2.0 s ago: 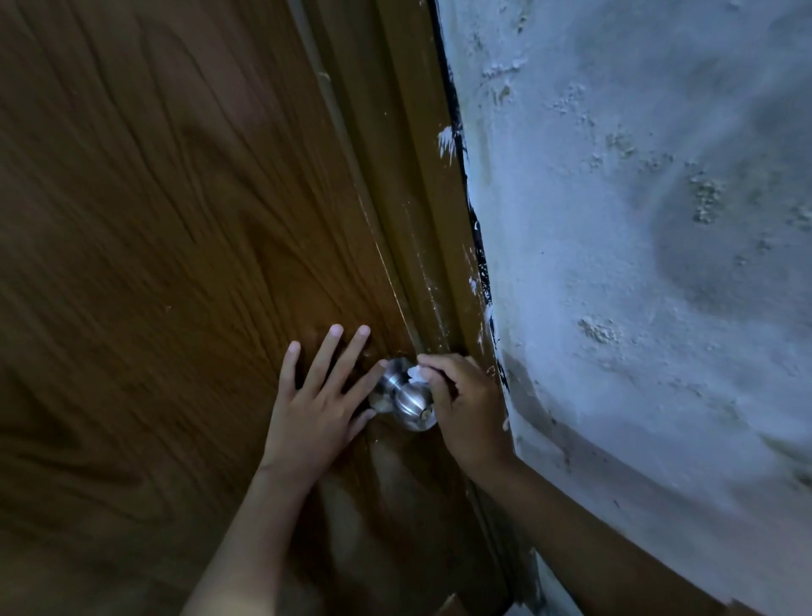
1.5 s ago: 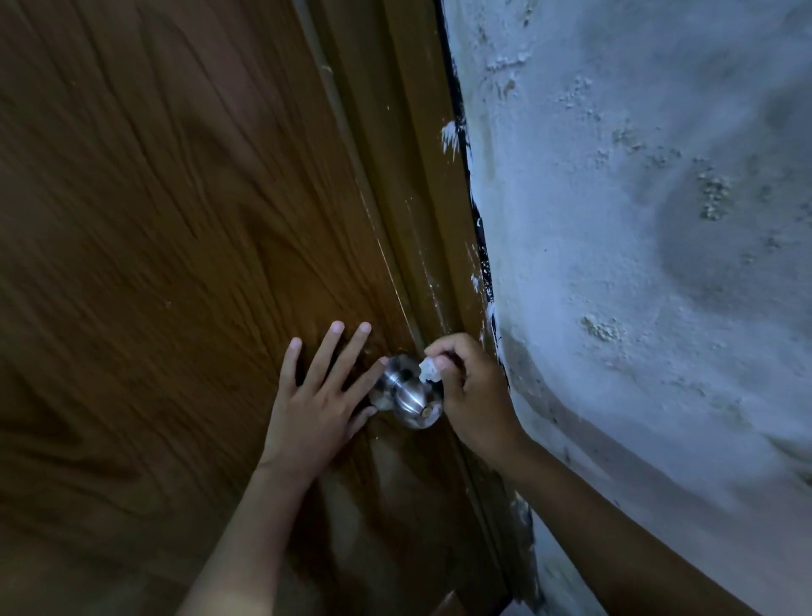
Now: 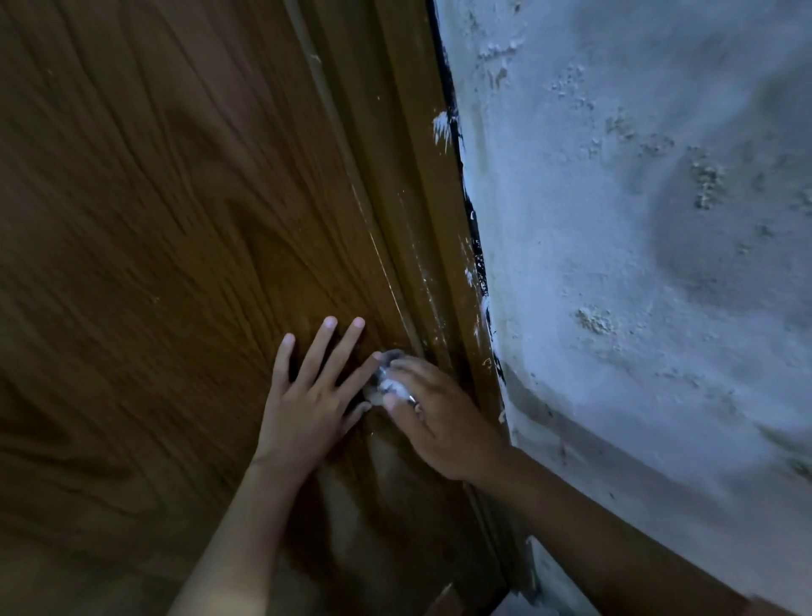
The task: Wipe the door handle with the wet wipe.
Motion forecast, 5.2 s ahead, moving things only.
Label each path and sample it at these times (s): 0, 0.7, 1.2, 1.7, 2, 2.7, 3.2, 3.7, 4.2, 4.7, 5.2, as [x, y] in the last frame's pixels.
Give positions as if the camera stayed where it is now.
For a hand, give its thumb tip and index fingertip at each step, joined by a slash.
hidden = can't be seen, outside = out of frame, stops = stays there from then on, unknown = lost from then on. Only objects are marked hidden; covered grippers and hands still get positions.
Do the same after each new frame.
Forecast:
small white wet wipe: [393, 387] [406, 383] [413, 376] [420, 369] [446, 408] [435, 393] [436, 402] [434, 405] [428, 411] [431, 406] [418, 411]
right hand: [384, 391]/[376, 366] [414, 419]/[393, 413] [404, 453]/[395, 442] [439, 378]/[417, 354] [456, 405]/[452, 382] [432, 411]/[422, 396] [433, 418]/[423, 409] [426, 418]/[417, 405] [429, 422]/[417, 412] [428, 419]/[420, 406] [415, 423]/[412, 415]

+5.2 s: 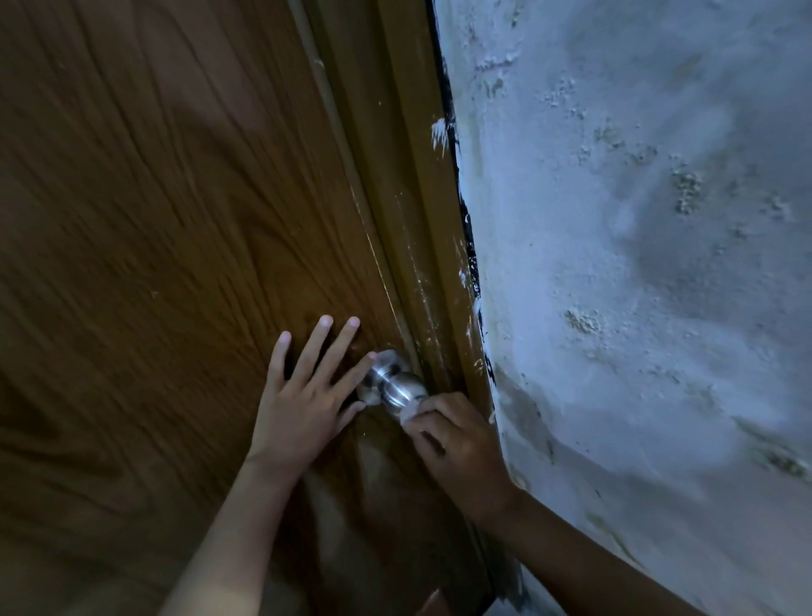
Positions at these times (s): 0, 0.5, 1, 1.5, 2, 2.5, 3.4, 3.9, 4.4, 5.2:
small white wet wipe: [411, 410] [422, 365] [385, 380] [394, 389] [376, 343] [363, 347] [401, 350] [392, 381] [396, 423] [415, 392]
left hand: [354, 399]/[367, 341] [353, 398]/[365, 342] [353, 401]/[365, 342] [354, 398]/[347, 337] [351, 401]/[327, 330] [353, 400]/[329, 332] [351, 400]/[330, 332] [350, 400]/[331, 332] [349, 401]/[333, 333] [349, 428]/[333, 346]
right hand: [408, 422]/[405, 414] [425, 381]/[414, 361] [412, 390]/[389, 374] [419, 409]/[395, 386] [383, 350]/[371, 345] [377, 350]/[366, 350] [412, 356]/[412, 346] [414, 410]/[397, 391] [403, 432]/[394, 428] [419, 410]/[411, 406]

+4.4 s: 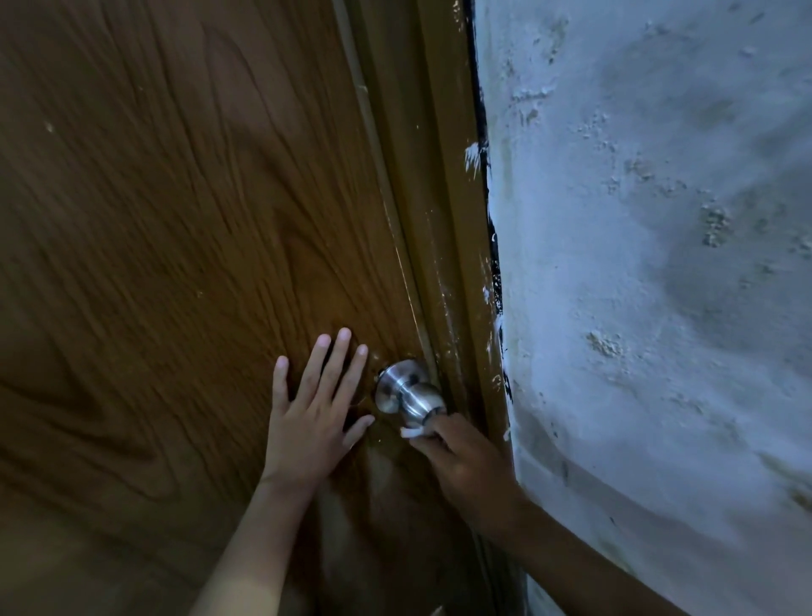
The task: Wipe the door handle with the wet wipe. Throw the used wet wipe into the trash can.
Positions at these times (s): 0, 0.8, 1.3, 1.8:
small white wet wipe: [412, 432] [433, 403] [447, 462] outside
left hand: [368, 407]/[357, 339] [366, 434]/[356, 352] [410, 496]/[398, 420] outside
right hand: [419, 441]/[410, 436] [436, 420]/[428, 417] [448, 460]/[442, 413] outside

